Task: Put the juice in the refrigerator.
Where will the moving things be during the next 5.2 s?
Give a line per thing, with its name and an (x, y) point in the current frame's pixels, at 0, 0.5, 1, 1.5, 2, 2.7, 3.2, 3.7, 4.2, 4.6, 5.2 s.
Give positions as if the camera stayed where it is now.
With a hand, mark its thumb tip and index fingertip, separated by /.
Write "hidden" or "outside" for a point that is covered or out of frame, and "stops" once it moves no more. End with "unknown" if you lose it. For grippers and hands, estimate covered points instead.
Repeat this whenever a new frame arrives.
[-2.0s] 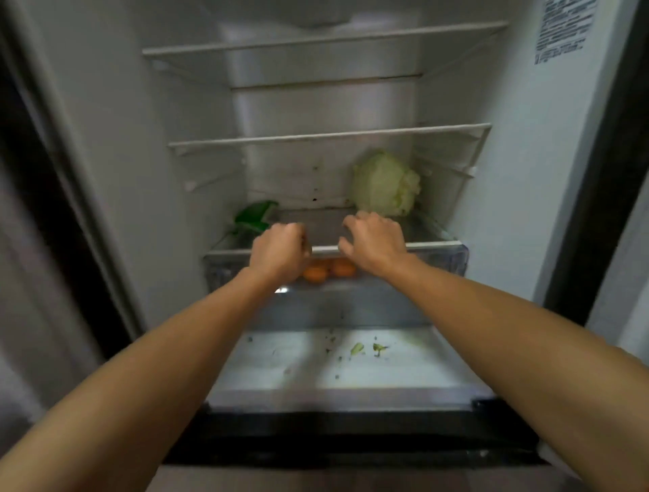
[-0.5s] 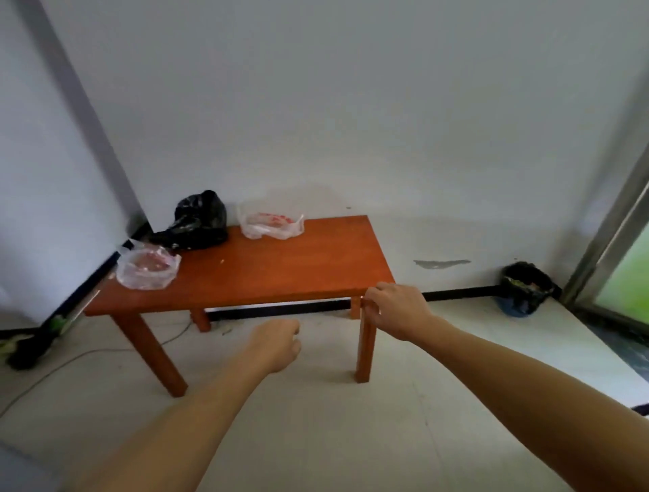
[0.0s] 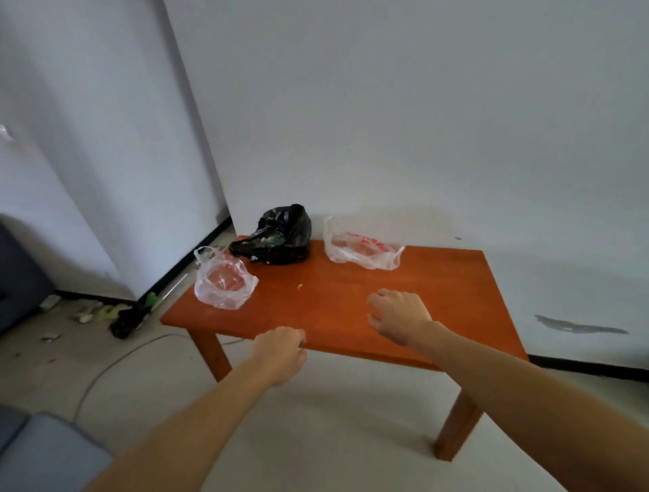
orange juice bottle: hidden (272, 242) (272, 242) (272, 242) (272, 242) (273, 243) (280, 252) (277, 246) (266, 225) (278, 234) (273, 250)
black plastic bag: (276, 236) (276, 236) (276, 236) (278, 235) (290, 254) (290, 247) (294, 258) (295, 252) (276, 235) stops
left hand: (307, 345)/(307, 341) (232, 265)/(234, 266) (233, 233)/(235, 236) (246, 231)/(247, 234) (266, 238)/(269, 238) (259, 248)/(263, 241) (255, 259)/(262, 244) (244, 266)/(248, 253) (252, 215)/(256, 217) (258, 218)/(259, 224) (254, 235)/(250, 247)
right hand: (367, 310)/(369, 303) (282, 248)/(286, 245) (263, 225)/(266, 224) (278, 227)/(277, 226) (315, 243)/(315, 245) (291, 235)/(288, 236) (316, 248)/(315, 252) (258, 260)/(259, 241) (256, 235)/(267, 215) (296, 229)/(300, 241) (295, 241)/(304, 247)

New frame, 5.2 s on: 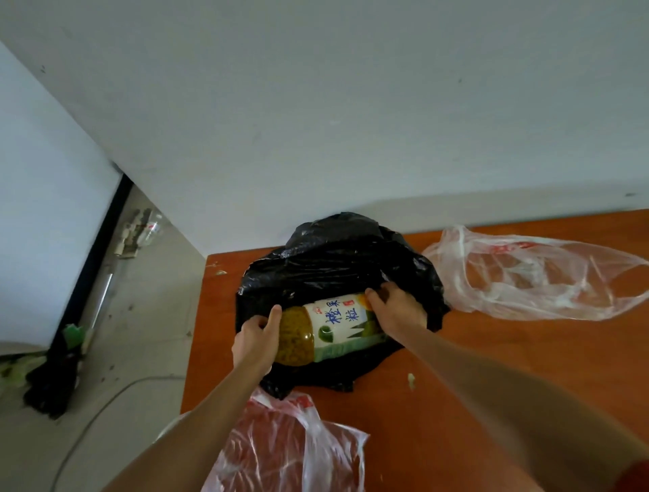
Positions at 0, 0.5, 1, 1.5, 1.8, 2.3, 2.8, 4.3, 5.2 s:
orange juice bottle: (331, 327) (307, 342) outside hidden hidden hidden hidden hidden hidden
left hand: (275, 303)/(272, 326) (254, 282)/(246, 320) outside unknown
right hand: (369, 288)/(380, 286) (380, 298)/(405, 289) outside unknown

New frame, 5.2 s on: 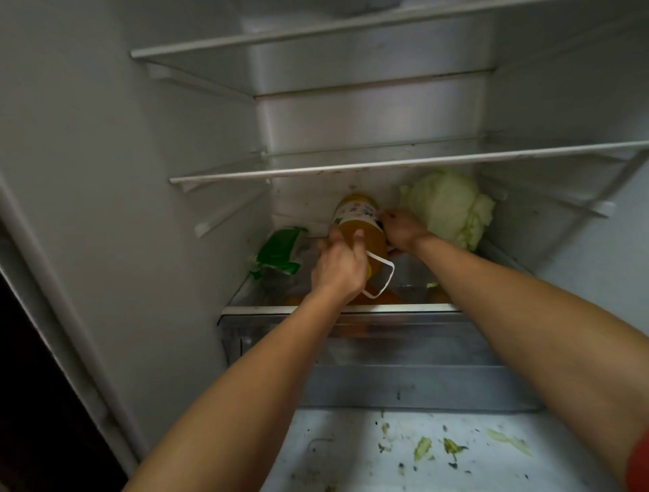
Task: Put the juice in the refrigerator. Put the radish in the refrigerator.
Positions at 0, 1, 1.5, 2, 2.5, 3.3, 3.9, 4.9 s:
orange juice bottle: (358, 231) (367, 338) hidden hidden hidden hidden hidden hidden
left hand: (357, 230)/(334, 222) outside unknown
right hand: (376, 210)/(372, 223) outside unknown

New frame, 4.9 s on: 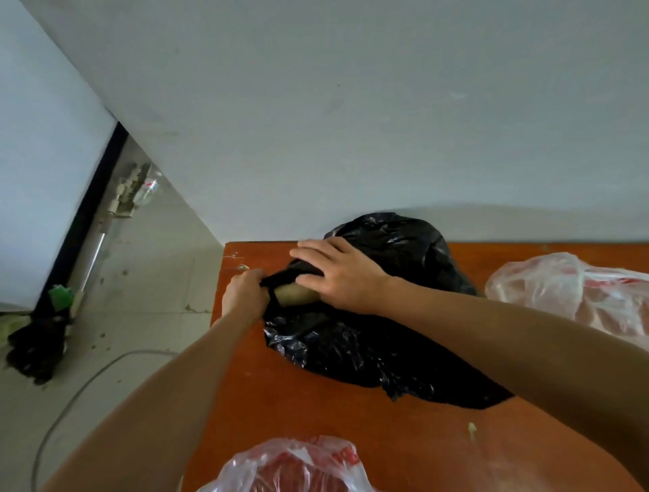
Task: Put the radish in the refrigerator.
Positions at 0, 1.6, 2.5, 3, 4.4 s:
white radish: (296, 294) (391, 333) (359, 332) (389, 326) outside
black plastic bag: (380, 314) (385, 374) (391, 384) (383, 357) (464, 482)
left hand: (257, 287)/(267, 286) (362, 322)/(350, 304) (301, 291)/(297, 310) (290, 265)/(330, 281) outside
right hand: (320, 279)/(308, 276) (480, 345)/(470, 319) (387, 367)/(385, 319) (374, 348)/(390, 300) outside

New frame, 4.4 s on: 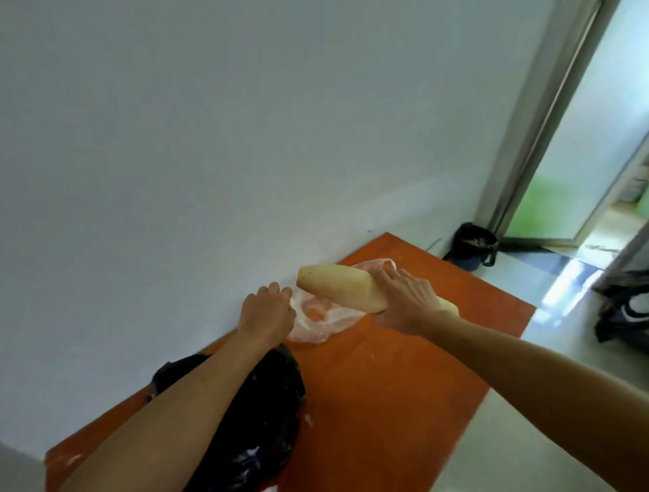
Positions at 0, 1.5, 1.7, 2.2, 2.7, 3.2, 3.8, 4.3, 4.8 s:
white radish: (370, 292) outside outside outside outside outside outside outside outside
left hand: (290, 300)/(288, 292) outside outside outside outside outside outside outside outside
right hand: (367, 317)/(368, 268) outside outside outside outside outside outside outside outside

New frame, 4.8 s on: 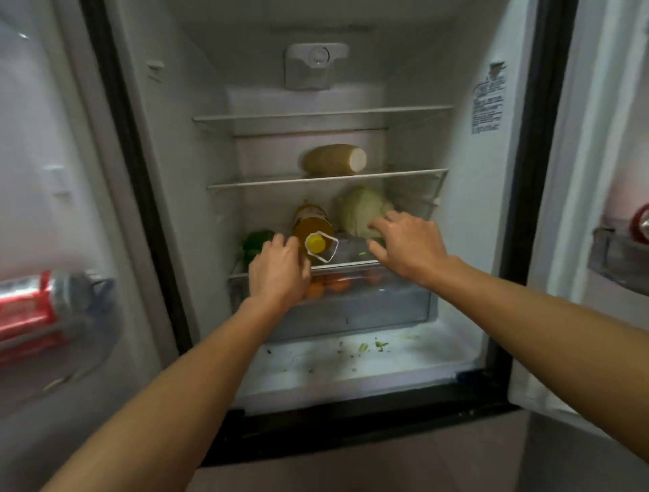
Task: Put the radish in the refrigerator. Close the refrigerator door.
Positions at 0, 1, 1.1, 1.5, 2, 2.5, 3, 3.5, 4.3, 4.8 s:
left refrigerator door: (56, 233) (56, 233) (56, 233) (126, 263) (223, 228) (226, 219) (227, 232) (206, 236) hidden hidden
right refrigerator door: (598, 213) (598, 213) (598, 213) (598, 213) (598, 213) (598, 213) (598, 213) (598, 213) (598, 213) outside
left hand: (305, 255)/(295, 250) outside outside outside (207, 428)/(208, 366) (257, 342)/(249, 300) (258, 334)/(258, 297) (254, 345)/(265, 299) outside outside
right hand: (368, 238)/(372, 223) outside outside outside (360, 367)/(353, 355) (325, 352)/(321, 311) (316, 332)/(314, 295) (345, 349)/(342, 307) outside outside

